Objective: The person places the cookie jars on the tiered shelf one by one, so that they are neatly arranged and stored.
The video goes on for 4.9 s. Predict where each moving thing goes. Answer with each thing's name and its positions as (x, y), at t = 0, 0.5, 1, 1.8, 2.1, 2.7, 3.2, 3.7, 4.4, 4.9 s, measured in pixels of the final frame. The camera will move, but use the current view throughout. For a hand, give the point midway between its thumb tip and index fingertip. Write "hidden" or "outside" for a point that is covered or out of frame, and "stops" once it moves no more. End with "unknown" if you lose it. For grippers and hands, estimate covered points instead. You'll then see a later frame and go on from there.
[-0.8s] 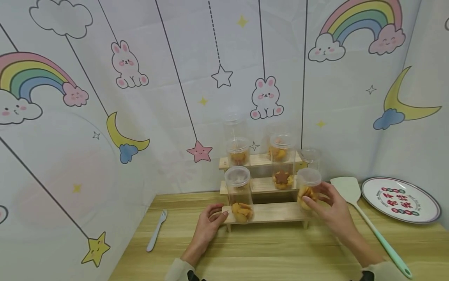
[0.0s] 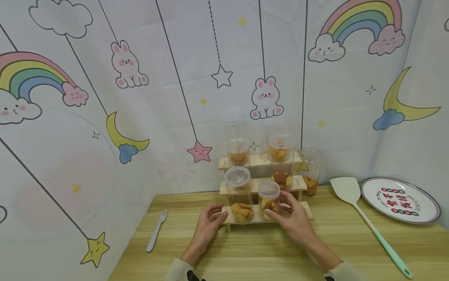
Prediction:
tall clear cookie jar: (309, 172) (309, 172) (309, 172) (309, 172) (309, 172) (309, 171) (310, 173) (316, 175) (311, 186) (290, 192)
right hand: (265, 199) (261, 198) (262, 198) (293, 186) (310, 175) (307, 163) (304, 166) (312, 166) (306, 178) (288, 186)

